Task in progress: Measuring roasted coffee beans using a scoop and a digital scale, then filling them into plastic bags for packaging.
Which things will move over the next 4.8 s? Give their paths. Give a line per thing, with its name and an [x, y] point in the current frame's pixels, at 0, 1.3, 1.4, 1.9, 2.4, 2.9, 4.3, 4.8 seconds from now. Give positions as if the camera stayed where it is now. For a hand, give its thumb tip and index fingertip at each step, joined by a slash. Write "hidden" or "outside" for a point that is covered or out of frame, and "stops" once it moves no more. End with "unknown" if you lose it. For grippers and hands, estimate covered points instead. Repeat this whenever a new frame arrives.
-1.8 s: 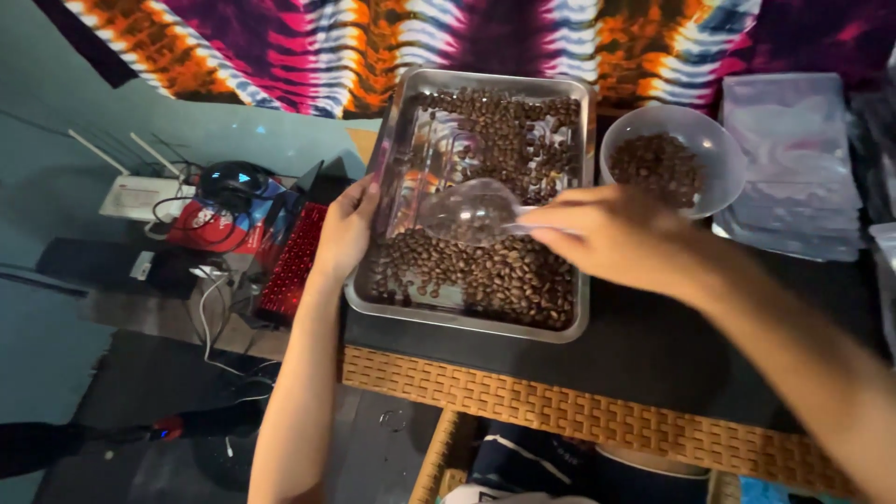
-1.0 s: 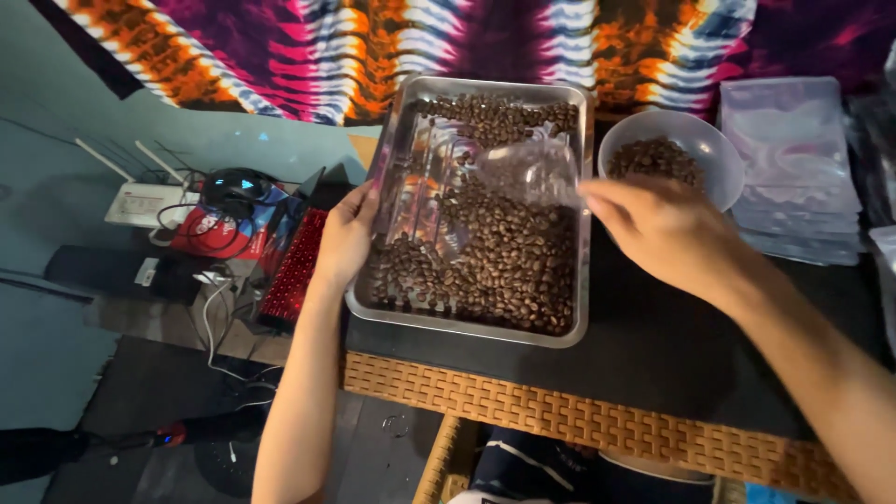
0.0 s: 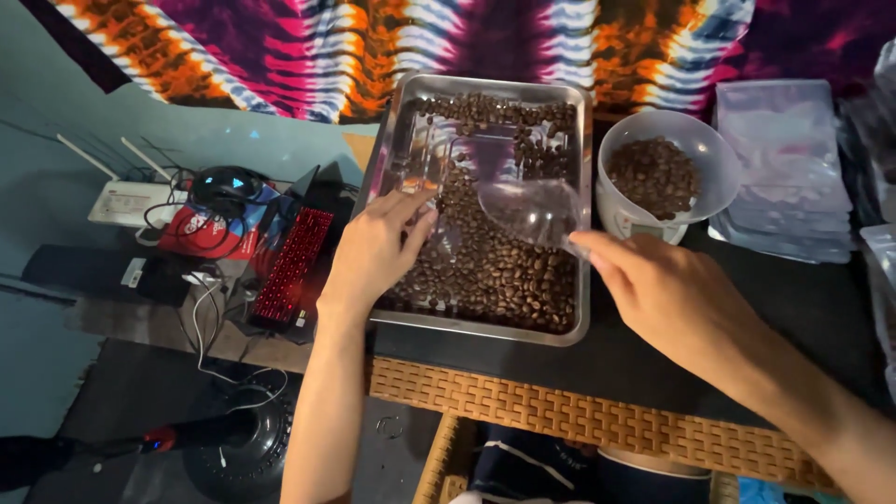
clear plastic scoop: [539, 214] [453, 216] [448, 207] [445, 190] [436, 191] stops
resealable plastic bag: [780, 150] [780, 150] [780, 150] [780, 150] [790, 198] [722, 351] [659, 359] [661, 366]
left hand: [431, 216]/[432, 192] [449, 215]/[425, 238] [439, 207]/[413, 229] [445, 186]/[408, 211] [498, 162]/[452, 128] [703, 304]/[689, 278] [690, 310]/[677, 333] [690, 308]/[668, 329]
right hand: [603, 266]/[574, 236] [555, 346]/[586, 289] [549, 343]/[581, 286] [722, 223]/[769, 178] [797, 249]/[788, 258] [698, 452]/[704, 444] [741, 333]/[746, 306] [731, 325]/[705, 301]

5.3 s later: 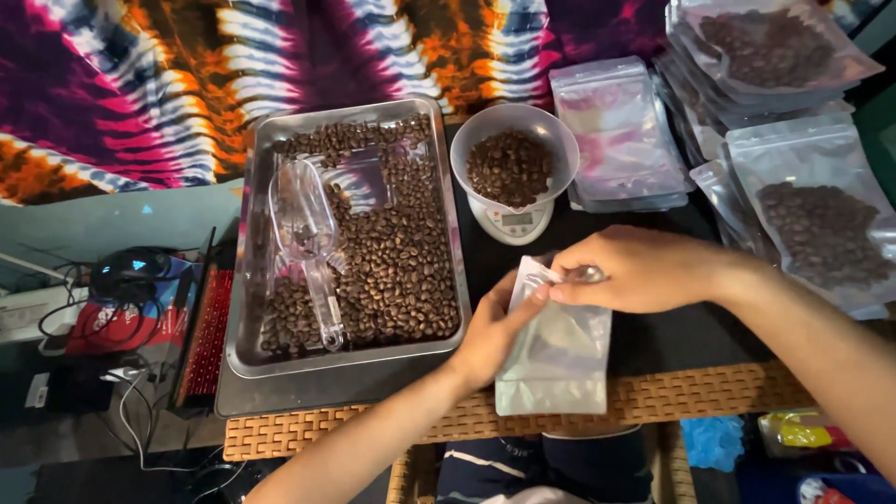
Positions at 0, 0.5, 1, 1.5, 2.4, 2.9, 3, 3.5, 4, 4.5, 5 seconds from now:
translucent plastic bowl: [514, 157] [514, 157] [516, 156] [553, 166] [563, 181] [566, 184] [565, 184] [559, 185] [556, 186] [561, 193] [581, 224]
left hand: [556, 283]/[554, 269] [548, 268]/[528, 282] [564, 245]/[537, 273] [543, 273]/[565, 270] [567, 252]/[542, 270] [552, 257]/[535, 272] [543, 263]/[526, 276] [546, 251]/[537, 269] [548, 246]/[545, 269] [544, 265]/[540, 282] [553, 280]/[544, 284]
right hand: [558, 295]/[578, 299] [559, 184]/[560, 180] [563, 181]/[570, 155] [609, 214]/[620, 157] [627, 208]/[653, 150] [631, 210]/[660, 152] [631, 211]/[658, 154] [623, 215]/[648, 167] [617, 214]/[642, 171] [628, 217]/[655, 172] [638, 231]/[694, 196]

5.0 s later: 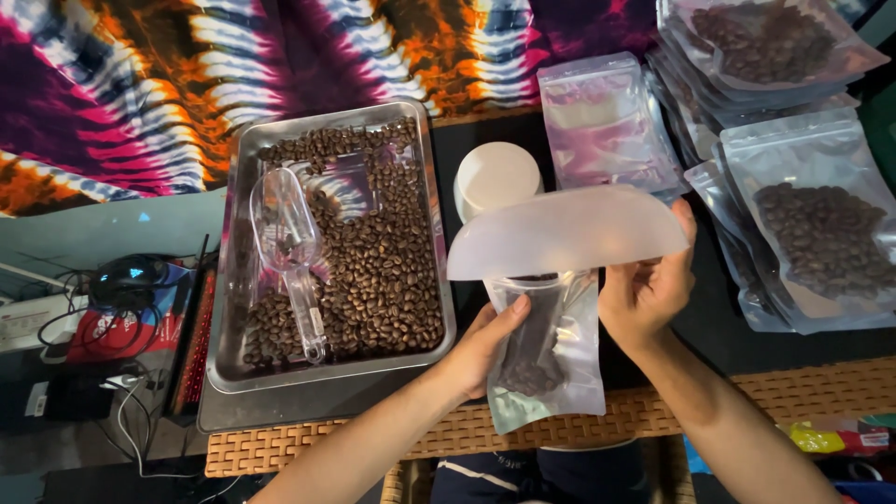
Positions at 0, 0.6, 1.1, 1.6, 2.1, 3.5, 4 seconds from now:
translucent plastic bowl: [564, 232] [537, 140] [500, 162] stops
resealable plastic bag: [545, 350] [540, 339] [543, 346] [547, 350] [557, 366] [533, 296] [531, 300]
left hand: [536, 291]/[532, 293] [535, 279]/[528, 290] [545, 295]/[534, 299] [543, 306]/[540, 302] [545, 333]/[568, 349] [498, 248]/[494, 241] [512, 253]/[504, 248]
right hand: [623, 240]/[680, 204] [594, 179]/[606, 141] [519, 181]/[543, 147] [534, 231]/[553, 234] [508, 253]/[528, 249] [577, 230]/[575, 225] [545, 246]/[557, 246]

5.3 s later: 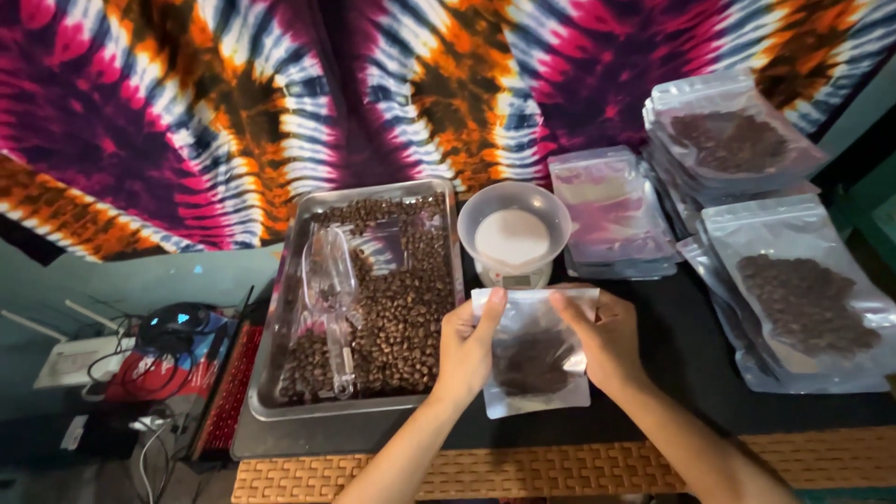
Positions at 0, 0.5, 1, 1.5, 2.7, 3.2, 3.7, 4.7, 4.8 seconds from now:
clear plastic scoop: [332, 294] [332, 294] [332, 294] [332, 294] [332, 294] [332, 294] [330, 287] [404, 253] [405, 254]
resealable plastic bag: [535, 351] [533, 347] [569, 317] [781, 256] [767, 262] [767, 262] [767, 262] hidden hidden
left hand: [503, 294]/[510, 320] [474, 286]/[500, 310] [570, 314]/[555, 322] [794, 277]/[749, 245] [636, 301]/[621, 292] [372, 268]/[349, 264] [349, 297]/[312, 299] [393, 267]/[389, 279] [398, 271]/[389, 279]
right hand: [541, 294]/[546, 297] [551, 298]/[557, 318] [585, 303]/[599, 268] [840, 248]/[859, 207] unknown

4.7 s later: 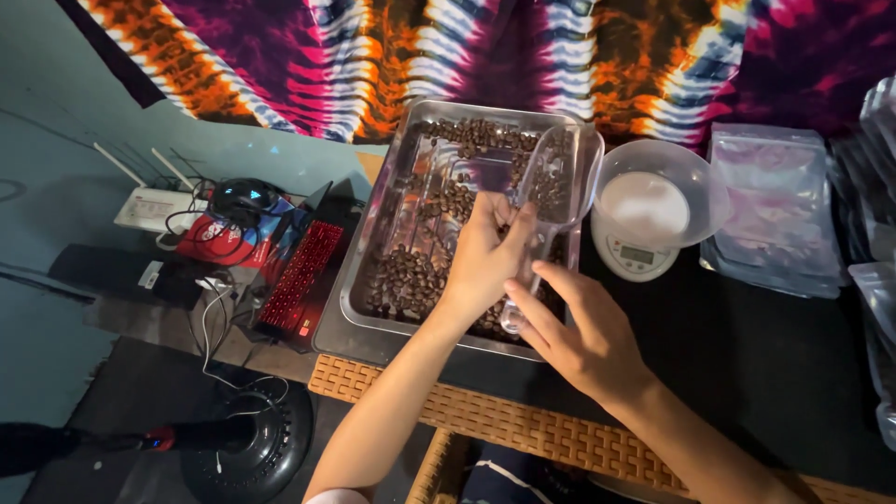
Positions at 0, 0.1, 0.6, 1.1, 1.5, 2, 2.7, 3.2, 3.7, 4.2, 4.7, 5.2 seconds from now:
clear plastic scoop: [552, 200] [560, 204] [591, 317] [547, 340] [525, 278] [522, 257] stops
left hand: [534, 213]/[519, 224] [536, 218]/[520, 224] [514, 195]/[501, 201] [526, 203]/[518, 217] [534, 199]/[489, 247] [491, 163]/[501, 182] [482, 228]/[481, 204] [473, 286]/[476, 232] [490, 202]/[501, 195] [502, 194]/[523, 170] [477, 231]/[477, 204] [462, 229]/[474, 235]
right hand: [516, 310]/[508, 285] [529, 303]/[521, 278] [650, 393]/[665, 359] [574, 393]/[578, 361] [531, 361]/[541, 337] [522, 355]/[539, 327] [530, 354]/[540, 328] [531, 351]/[538, 328] [521, 353]/[526, 336] [521, 351]/[525, 337] [540, 339]/[540, 324] [528, 348]/[540, 311]

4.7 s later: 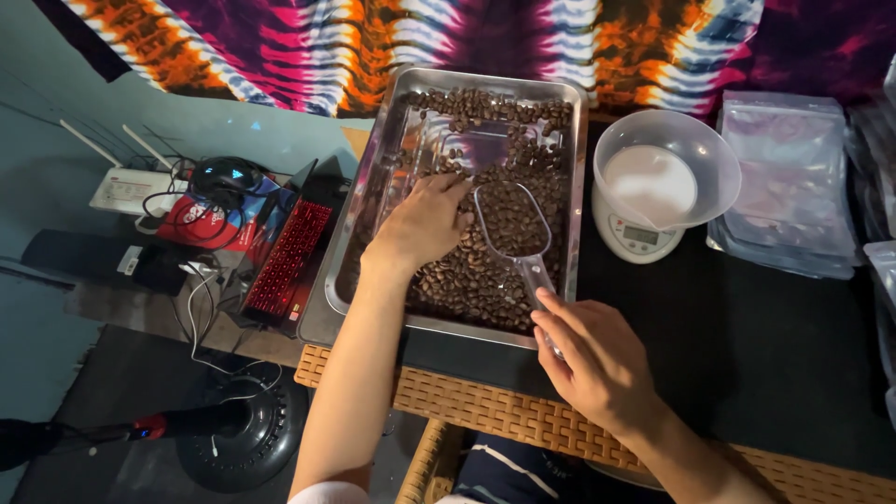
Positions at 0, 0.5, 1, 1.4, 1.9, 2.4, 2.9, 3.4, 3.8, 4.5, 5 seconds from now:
clear plastic scoop: [519, 241] [517, 242] [518, 243] [530, 233] [522, 236] [518, 241] [539, 214] [629, 246] [741, 220] [808, 197] [830, 198]
left hand: [470, 213]/[469, 183] [454, 211]/[466, 217] [505, 186]/[509, 162] [467, 207]/[467, 197] [479, 210]/[481, 194] [503, 177]/[512, 155] [478, 148]/[477, 178] [557, 185]/[595, 173] [639, 320]/[624, 271] [629, 287]/[617, 267] [646, 245]/[628, 216]
right hand: [538, 330]/[538, 315] [525, 340]/[538, 300] [530, 334]/[534, 300] [543, 325]/[557, 292] [536, 327]/[544, 295] [529, 333]/[537, 303] [561, 335]/[574, 313] [608, 331]/[688, 243] [697, 247]/[791, 199] [769, 209]/[844, 167] [787, 205]/[853, 169]

